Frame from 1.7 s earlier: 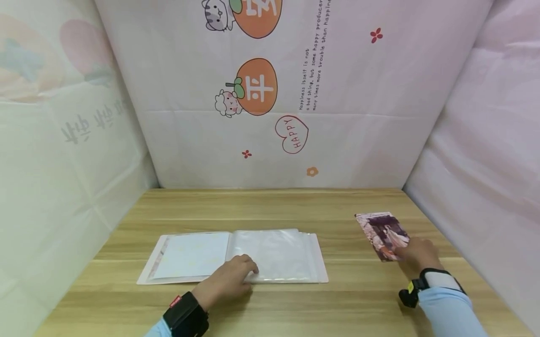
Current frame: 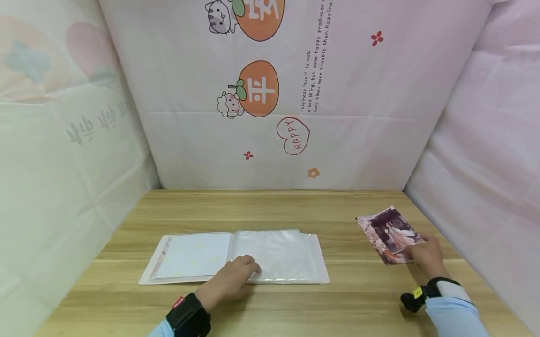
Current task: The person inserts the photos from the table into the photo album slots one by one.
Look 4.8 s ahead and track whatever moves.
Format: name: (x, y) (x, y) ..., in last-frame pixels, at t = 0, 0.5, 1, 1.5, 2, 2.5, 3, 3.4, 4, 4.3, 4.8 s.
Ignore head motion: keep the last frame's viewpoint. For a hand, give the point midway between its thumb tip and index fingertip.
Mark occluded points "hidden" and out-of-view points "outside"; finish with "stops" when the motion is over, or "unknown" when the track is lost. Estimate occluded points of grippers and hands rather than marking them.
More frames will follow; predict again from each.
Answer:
dark purple portrait photo: (393, 227) (394, 223) (366, 207) (321, 216) (298, 225) (283, 233) (276, 239) (265, 246) (249, 254) (251, 248) (248, 249)
left hand: (259, 282) (258, 280) (259, 282) (259, 283) (258, 281) (221, 266) (202, 275) stops

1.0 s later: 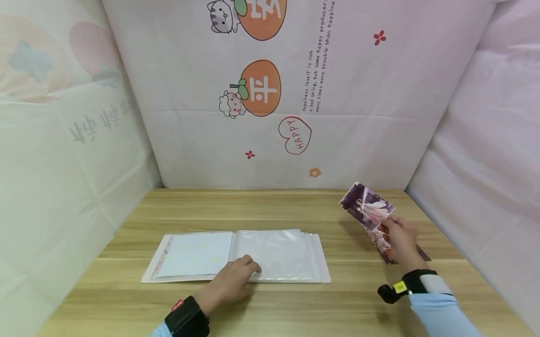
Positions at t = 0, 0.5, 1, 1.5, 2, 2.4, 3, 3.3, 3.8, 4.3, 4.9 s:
dark purple portrait photo: (368, 207) (323, 215) (300, 224) (285, 232) (278, 239) (267, 246) (252, 254) (253, 248) (251, 248) (249, 250) (243, 250)
left hand: (261, 281) (261, 282) (259, 280) (223, 265) (204, 274) stops
right hand: (388, 217) (349, 222) (327, 229) (312, 237) (305, 241) (292, 244) (277, 252) (278, 246) (277, 246) (275, 245) (269, 245)

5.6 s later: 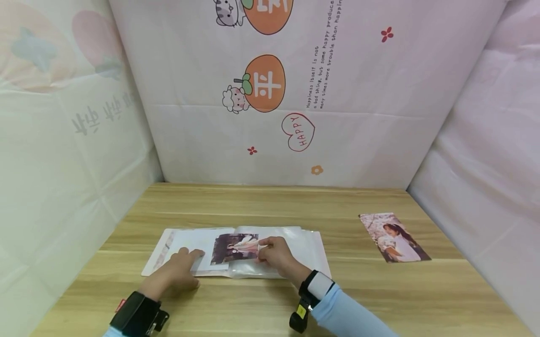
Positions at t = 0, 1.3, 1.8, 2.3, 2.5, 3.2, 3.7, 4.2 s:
dark purple portrait photo: (235, 248) (211, 247) (206, 247) stops
right hand: (264, 250) (236, 251) (228, 256) (253, 246) (275, 240) (359, 230) (407, 246) (416, 256)

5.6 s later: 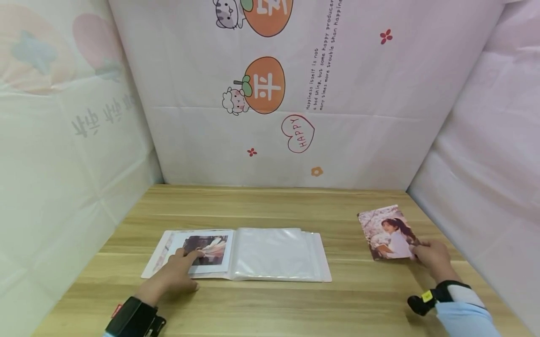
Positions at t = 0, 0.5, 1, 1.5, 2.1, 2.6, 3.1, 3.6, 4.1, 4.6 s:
pink cherry blossom portrait photo: (388, 233) (366, 220) (324, 226) (287, 245) (273, 256) (270, 255) (267, 258) (266, 258) (245, 242) (207, 235)
left hand: (206, 271) (218, 260) (248, 245) (254, 233) (250, 230) (246, 230) (243, 233) (242, 233) (217, 232) (181, 238)
right hand: (419, 248) (391, 238) (350, 242) (318, 258) (303, 266) (310, 253) (338, 259) (335, 268) stops

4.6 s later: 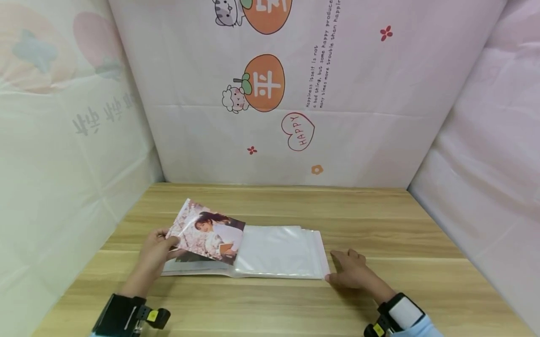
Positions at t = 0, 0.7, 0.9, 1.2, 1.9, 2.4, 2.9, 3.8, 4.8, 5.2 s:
pink cherry blossom portrait photo: (207, 233) (201, 235) (204, 235) (206, 238) (208, 242) (216, 244) (226, 245) (244, 247) (254, 248) (258, 248)
left hand: (181, 236) (177, 239) (179, 240) (181, 240) (181, 240) (190, 240) (199, 241) (215, 244) (225, 248) (230, 249)

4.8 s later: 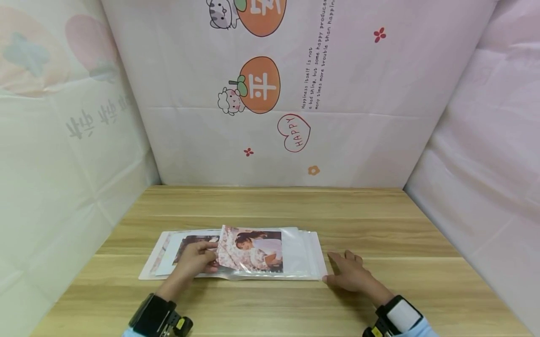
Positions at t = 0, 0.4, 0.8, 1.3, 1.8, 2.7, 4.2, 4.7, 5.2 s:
pink cherry blossom portrait photo: (251, 250) (255, 250) (260, 250) (267, 250) (271, 250) stops
left hand: (222, 250) (226, 251) (232, 253) (238, 254) (241, 256) (229, 249) (157, 254) (156, 253) (159, 240)

